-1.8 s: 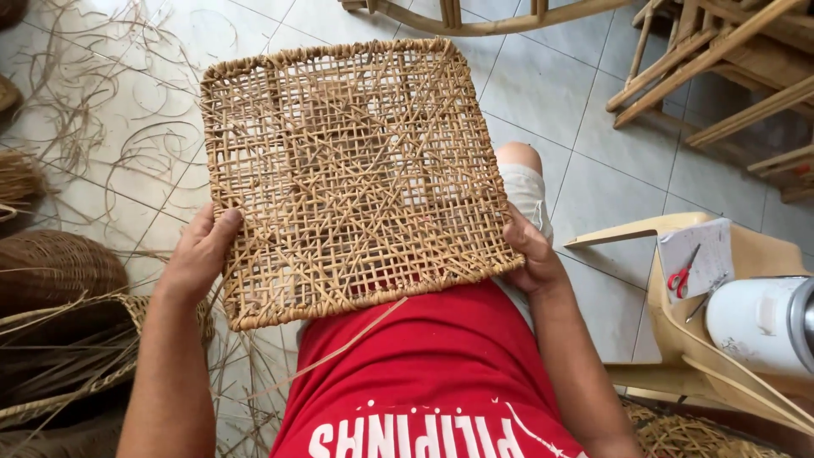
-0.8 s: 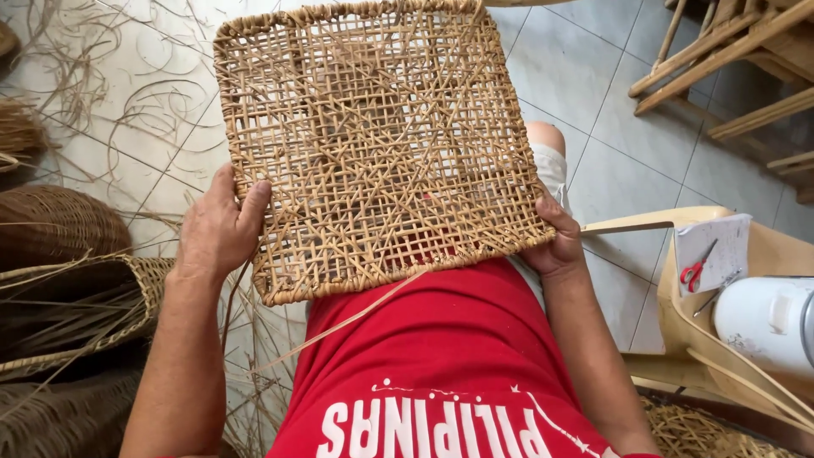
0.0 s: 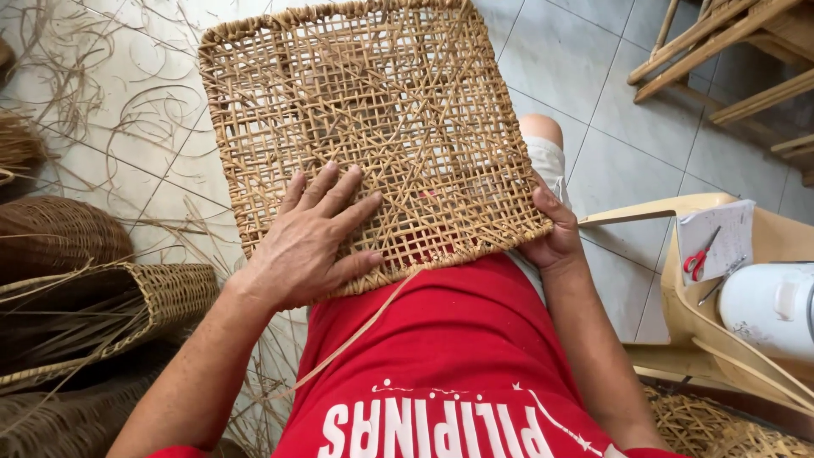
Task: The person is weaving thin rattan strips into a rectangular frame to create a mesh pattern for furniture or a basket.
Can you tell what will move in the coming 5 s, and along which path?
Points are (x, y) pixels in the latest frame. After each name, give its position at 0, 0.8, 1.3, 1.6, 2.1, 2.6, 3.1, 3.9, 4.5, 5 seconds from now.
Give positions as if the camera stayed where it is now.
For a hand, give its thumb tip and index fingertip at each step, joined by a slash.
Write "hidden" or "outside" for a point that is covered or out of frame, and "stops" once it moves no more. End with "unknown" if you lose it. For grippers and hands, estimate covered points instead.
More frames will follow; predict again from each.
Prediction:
rectangular woven rattan frame: (369, 146) (365, 158) (368, 149) (376, 148) (381, 146) (373, 150) (369, 123) (511, 83) (586, 107) (599, 111)
thin rattan strip: (295, 387) (295, 387) (295, 387) (295, 387) (295, 387) (163, 353) (173, 345) outside outside (587, 453)
left hand: (385, 259)/(382, 194) (372, 266)/(374, 210) (370, 256)/(371, 196) (254, 179)/(249, 144) (255, 223)/(210, 182) (254, 280)/(268, 265) (258, 254)/(263, 250) (312, 181)/(332, 138) (321, 182)/(332, 121) (303, 146)/(314, 143)
right hand: (533, 193)/(511, 159) (528, 202)/(500, 173) (531, 198)/(508, 165) (539, 187)/(514, 157) (539, 188)/(518, 157) (521, 145)/(530, 117) (507, 99)/(515, 77) (691, 148)/(664, 159) outside outside

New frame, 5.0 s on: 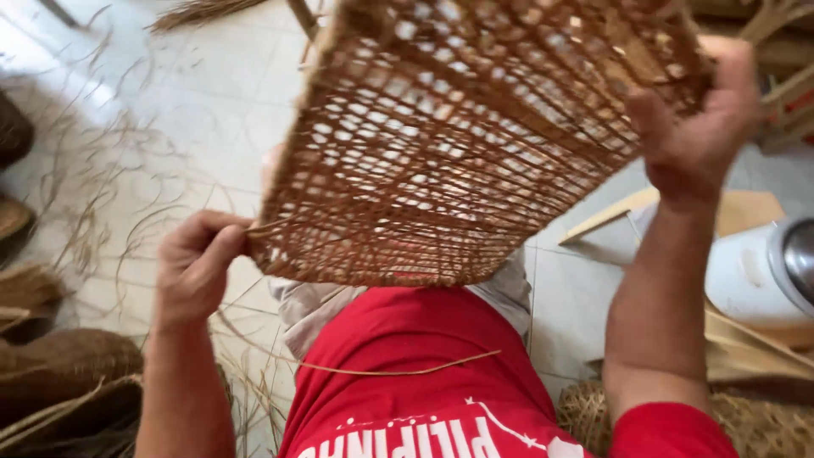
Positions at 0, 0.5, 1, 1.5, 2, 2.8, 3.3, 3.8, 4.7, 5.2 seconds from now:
rectangular woven rattan frame: (452, 153) (465, 133) (294, 147) (305, 169) (345, 188) (346, 194) (346, 199) (348, 200) (374, 131) (376, 98)
thin rattan strip: (312, 366) (296, 370) (300, 383) (326, 363) (228, 322) (249, 280) (225, 304) (227, 302) (154, 278) (109, 217)
left hand: (239, 231)/(249, 227) (234, 227)/(252, 227) (243, 238)/(261, 238) (231, 255)/(249, 255) (211, 287)/(207, 281) (267, 290)/(271, 295) (254, 285)/(257, 287) (257, 284)/(273, 271) (232, 225)/(237, 224) (206, 170)/(221, 172)
right hand: (643, 91)/(681, 64) (653, 78)/(653, 26) (251, 191)/(227, 175) (347, 270)/(312, 209) (353, 304)/(334, 279) (362, 286)/(343, 264) (385, 258)/(366, 233) (460, 160)/(480, 143) (506, 128)/(489, 132) (521, 122)/(493, 131)

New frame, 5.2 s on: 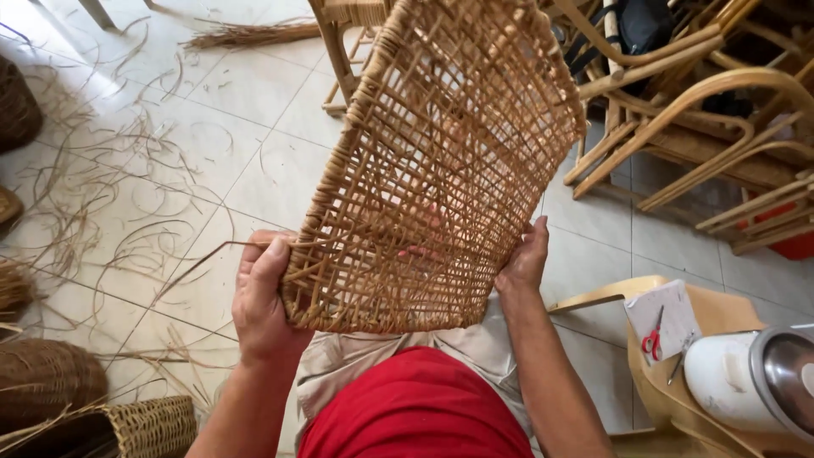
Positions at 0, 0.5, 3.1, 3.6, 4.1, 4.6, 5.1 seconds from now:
rectangular woven rattan frame: (426, 184) (454, 214) (419, 236) (450, 176) (270, 286) (332, 304) (328, 266)
thin rattan strip: (178, 280) (41, 262) (111, 411) (285, 278) (446, 155) (470, 170) (551, 240)
left hand: (273, 241)/(284, 243) (250, 239)/(269, 241) (329, 283)/(343, 260) unknown
right hand: (545, 218)/(517, 218) (503, 246)/(464, 241) unknown

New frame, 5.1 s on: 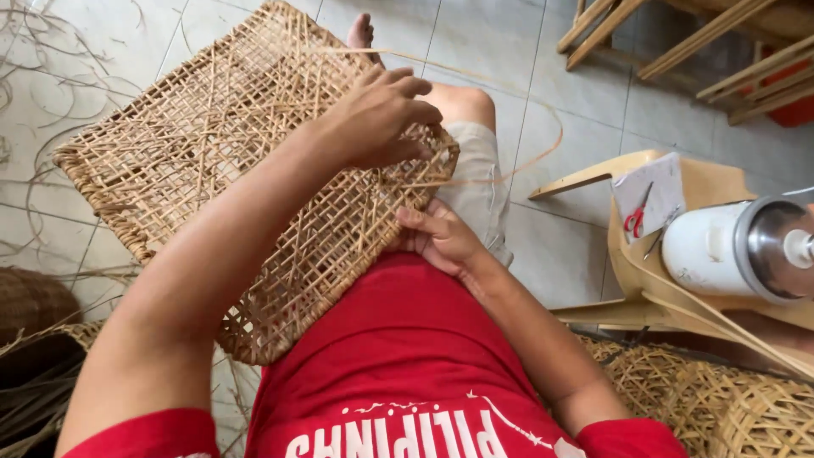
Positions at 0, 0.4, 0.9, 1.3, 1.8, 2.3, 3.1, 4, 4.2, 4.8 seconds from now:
thin rattan strip: (541, 104) (541, 104) (541, 104) (510, 151) (417, 207) (448, 346) (587, 216) (399, 281) (393, 281) (387, 284)
left hand: (425, 161)/(438, 124) (373, 224)/(377, 141) (381, 243)/(394, 171) (384, 246)/(387, 174) (380, 241)/(377, 181) (379, 240)/(378, 184) (371, 212)/(370, 168) (324, 300)/(325, 279) (314, 286)/(319, 273) (312, 282)/(318, 270)
right hand: (398, 214)/(391, 204) (376, 191)/(371, 171) (389, 204)/(381, 179) (426, 184)/(423, 160) (439, 188)/(446, 197) (418, 286)/(414, 279) (774, 227)/(747, 220) (458, 281)/(457, 271) (450, 294)/(443, 290) (537, 290)/(452, 298)

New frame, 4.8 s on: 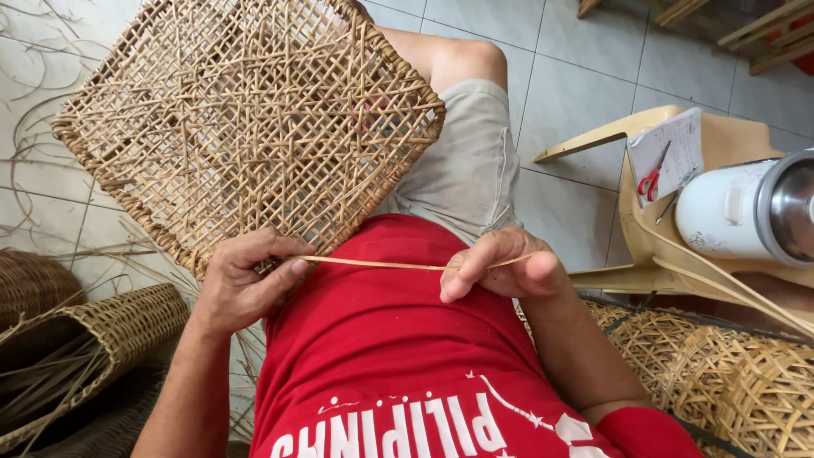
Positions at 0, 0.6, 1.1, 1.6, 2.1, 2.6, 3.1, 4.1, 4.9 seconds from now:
thin rattan strip: (388, 265) (385, 278) (414, 279) (421, 272) (410, 271) (386, 261) (298, 183) (393, 230) (393, 231)
left hand: (308, 261)/(315, 248) (315, 272)/(321, 256) (392, 331)/(391, 277) (401, 282)/(406, 269) (388, 277)/(390, 270) (359, 274)/(358, 261) (273, 205)/(258, 188) (378, 236)/(379, 226) (379, 239)/(377, 232)
right hand: (551, 266)/(458, 275) (531, 280)/(476, 301) (464, 304)/(466, 305) (451, 304)/(449, 300) (433, 295)/(434, 300) (457, 304)/(417, 268) (374, 209)/(357, 160) (437, 239)/(404, 236) (407, 225)/(395, 219)

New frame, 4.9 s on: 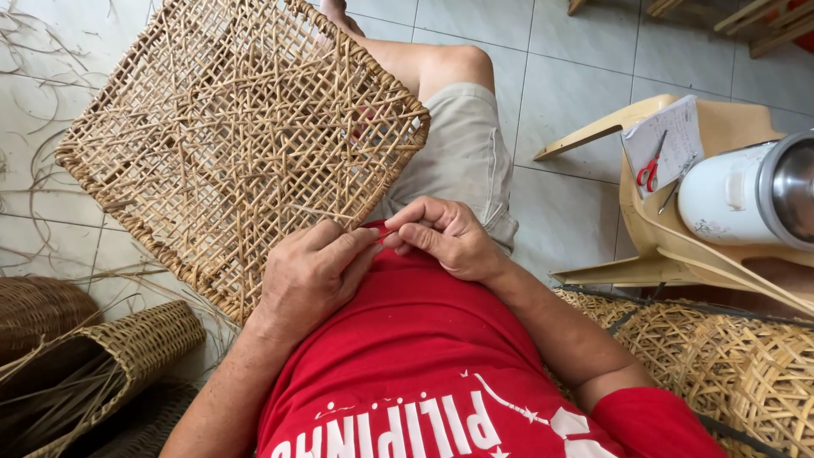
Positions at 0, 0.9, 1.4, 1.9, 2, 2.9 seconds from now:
rectangular woven rattan frame: (242, 140) (245, 126) (270, 127) (285, 160) (284, 162) (269, 143)
thin rattan strip: (384, 237) (253, 168) (138, 147) (128, 113) (378, 155) (317, 252)
left hand: (373, 245)/(370, 239) (351, 214)/(342, 223) (326, 164)/(319, 163) (337, 134)/(331, 133) (358, 142)/(342, 133) (289, 243)/(307, 241)
right hand: (401, 230)/(389, 225) (423, 142)/(421, 117) (399, 141)/(392, 126) (392, 150)/(384, 133) (394, 147)/(387, 133) (346, 188)/(348, 170)

